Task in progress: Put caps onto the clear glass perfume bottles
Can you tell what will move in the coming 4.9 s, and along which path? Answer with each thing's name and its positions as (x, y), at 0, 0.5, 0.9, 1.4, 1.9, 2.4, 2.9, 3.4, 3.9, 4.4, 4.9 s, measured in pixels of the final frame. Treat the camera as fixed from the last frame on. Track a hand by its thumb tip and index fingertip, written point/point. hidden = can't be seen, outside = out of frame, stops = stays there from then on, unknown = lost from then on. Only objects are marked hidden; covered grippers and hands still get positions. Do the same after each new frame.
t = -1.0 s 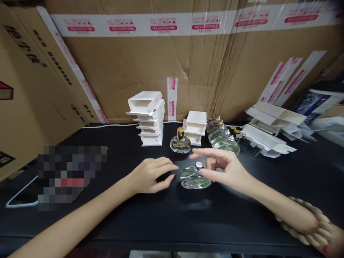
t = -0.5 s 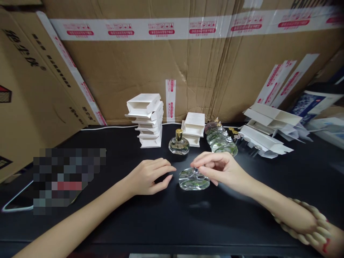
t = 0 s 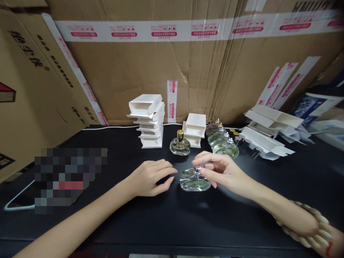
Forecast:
clear glass perfume bottle with silver top: (195, 180) (195, 180) (195, 180) (196, 180) (195, 180) (196, 181) (196, 181) (196, 181) (196, 181) (182, 175) (167, 169)
left hand: (170, 177)/(177, 173) (171, 177)/(176, 174) (171, 177)/(177, 175) (171, 177)/(177, 174) (170, 177)/(176, 175) (170, 177)/(176, 175) (169, 180)/(177, 174) (128, 235)/(146, 203) (151, 216)/(158, 187) (160, 178)/(173, 163) (151, 174)/(155, 159)
right hand: (200, 173)/(193, 168) (201, 172)/(193, 168) (201, 172)/(192, 169) (200, 173)/(194, 169) (200, 172)/(193, 169) (203, 167)/(193, 160) (202, 160)/(195, 158) (200, 160)/(195, 159) (200, 162)/(193, 160) (171, 178)/(169, 168) (154, 171)/(156, 161)

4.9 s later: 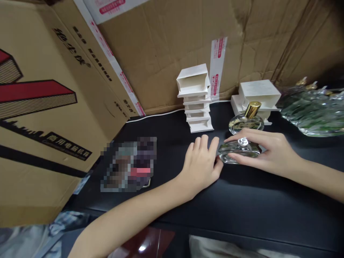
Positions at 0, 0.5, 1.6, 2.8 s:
left hand: (218, 158)/(217, 141) (216, 157)/(217, 151) (220, 147)/(223, 142) (213, 147)/(219, 141)
right hand: (230, 155)/(228, 143) (233, 155)/(233, 144) (237, 151)/(238, 139) (238, 149)/(237, 141)

